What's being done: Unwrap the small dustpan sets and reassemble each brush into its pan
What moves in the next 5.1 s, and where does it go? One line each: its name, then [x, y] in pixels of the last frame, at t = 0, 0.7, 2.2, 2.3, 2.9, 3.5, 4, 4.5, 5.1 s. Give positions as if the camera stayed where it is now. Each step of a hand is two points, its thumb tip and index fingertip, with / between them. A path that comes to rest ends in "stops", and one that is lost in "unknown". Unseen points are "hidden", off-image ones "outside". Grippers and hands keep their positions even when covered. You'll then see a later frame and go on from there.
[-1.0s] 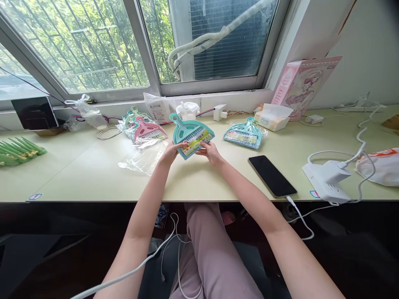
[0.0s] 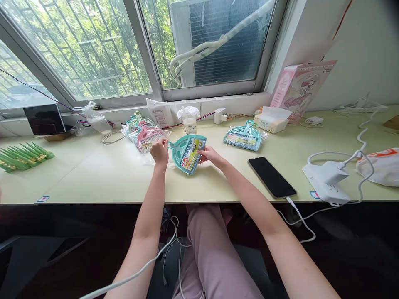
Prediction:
teal dustpan and brush set: [187, 153] [187, 153] [198, 131] [200, 132] [200, 133] stops
clear plastic wrapper: [153, 147] [161, 152] [200, 129] [201, 130] [201, 131] stops
left hand: [166, 140]/[167, 141] [174, 140]/[176, 141] [193, 142]/[192, 138] [194, 143]/[194, 139] [197, 145]/[195, 141] [192, 142]/[193, 138] [194, 144]/[193, 139] [192, 143]/[190, 139] [198, 146]/[194, 140]
right hand: [195, 152]/[194, 152] [195, 151]/[194, 151] [209, 137]/[205, 139] [214, 135]/[209, 138] [203, 139]/[206, 136] [203, 142]/[204, 139] [202, 140]/[205, 139] [201, 145]/[204, 139] [201, 141]/[207, 140]

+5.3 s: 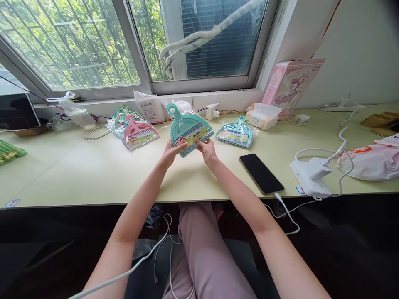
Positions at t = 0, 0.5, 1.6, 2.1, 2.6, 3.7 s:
left hand: [189, 144]/[185, 136] [189, 145]/[184, 134] [177, 146]/[177, 140] [183, 148]/[182, 142] unknown
right hand: [193, 138]/[199, 136] [195, 136]/[200, 134] [202, 132]/[200, 134] [205, 133]/[204, 134] [207, 135]/[207, 135] [197, 138]/[196, 137]

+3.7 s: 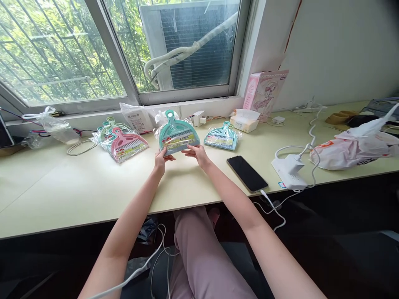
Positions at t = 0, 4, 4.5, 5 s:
teal dustpan and brush set: [178, 135] [219, 136] stops
clear plastic wrapper: [177, 133] [219, 135] stops
pink dustpan: [127, 145] [155, 137] [161, 140] [165, 146]
pink hand brush: [126, 144] [152, 136] [158, 139] [163, 145]
colorful paper label card: [130, 151] [160, 147] [166, 150] [168, 154]
clear plastic wrapper: [128, 147] [152, 135] [160, 139] [164, 146]
left hand: [168, 146]/[168, 147] [139, 150]/[138, 146] [142, 146]/[148, 143] [141, 145]/[148, 153]
right hand: [186, 145]/[185, 144] [169, 145]/[169, 145] [173, 145]/[175, 146] [172, 149]/[176, 150]

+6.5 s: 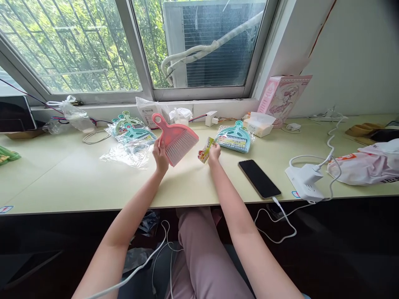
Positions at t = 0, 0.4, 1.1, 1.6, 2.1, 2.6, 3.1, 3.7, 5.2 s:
pink dustpan: [178, 141] [175, 140] [183, 155] [181, 152] [147, 134] [168, 169] [169, 164] [180, 167] [182, 164]
pink hand brush: [175, 140] [172, 138] [186, 148] [184, 146] [184, 163] [215, 166] [218, 163] [181, 160] [182, 157]
colorful paper label card: [206, 150] [210, 161] [214, 165] stops
left hand: [162, 141]/[164, 136] [161, 142]/[161, 134] [179, 149]/[181, 142] [174, 143]/[176, 139] [141, 134]/[151, 135] [169, 153]/[168, 156] [167, 155]/[163, 153] [178, 155]/[182, 151] [179, 149]/[180, 147]
right hand: [210, 144]/[208, 141] [212, 138]/[212, 136] [187, 146]/[187, 146] [185, 144]/[185, 145] [181, 153]/[184, 160] [213, 157]/[216, 157] [225, 154]/[226, 152] [188, 152]/[188, 151] [185, 147]/[186, 148]

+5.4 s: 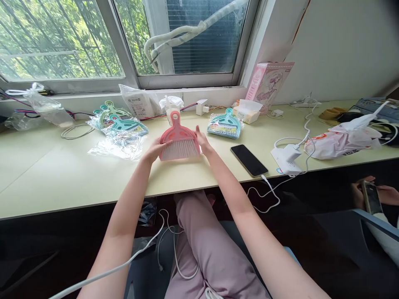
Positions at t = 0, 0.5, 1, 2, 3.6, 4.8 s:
pink dustpan: [179, 143] [168, 132] [167, 130] [178, 131] [180, 134] [173, 142]
pink hand brush: [178, 140] [165, 131] [165, 128] [176, 129] [178, 132] [170, 141]
colorful paper label card: [205, 150] [198, 148] [191, 126] [187, 138] [187, 137] [180, 143]
clear plastic wrapper: [117, 147] [117, 147] [117, 147] [117, 147] [117, 147] [130, 133]
left hand: [173, 141]/[174, 137] [162, 136]/[161, 129] [168, 136]/[161, 128] [178, 141]/[172, 130] unknown
right hand: [187, 130]/[186, 133] [197, 153]/[197, 147] [190, 125]/[187, 129] [184, 138]/[188, 141] [188, 138]/[188, 137] [182, 142]/[182, 141]

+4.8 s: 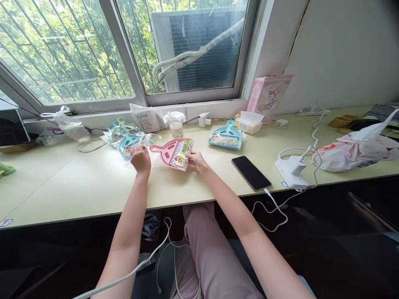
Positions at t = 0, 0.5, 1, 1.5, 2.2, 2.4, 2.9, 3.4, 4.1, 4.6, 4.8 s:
pink dustpan: [175, 154] [176, 153] [177, 155] [180, 157] [169, 153] [172, 153] [173, 152] [174, 148] [182, 144] [189, 137] [182, 141]
pink hand brush: [173, 153] [173, 151] [175, 154] [177, 157] [167, 152] [169, 152] [171, 150] [171, 146] [179, 143] [187, 134] [179, 139]
colorful paper label card: [181, 155] [182, 154] [184, 155] [187, 157] [176, 153] [178, 154] [179, 155] [180, 154] [187, 149] [194, 145] [187, 148]
clear plastic wrapper: [136, 146] [142, 149] [143, 168] [143, 162] [149, 142] [156, 143] [164, 149] [170, 145] [179, 140] [187, 133] [181, 138]
left hand: [145, 148]/[146, 148] [152, 147]/[154, 147] [150, 156]/[144, 151] [157, 159]/[155, 155] [155, 146]/[155, 147] [159, 146]/[159, 147] [171, 151]/[172, 153] unknown
right hand: [184, 154]/[184, 153] [183, 153]/[184, 151] [185, 156]/[184, 153] [189, 156]/[189, 155] [176, 154]/[177, 152] [176, 151]/[179, 150] [176, 156]/[179, 154] [180, 152]/[182, 151] [188, 151]/[187, 149] [192, 146]/[194, 147] [188, 148]/[188, 148]

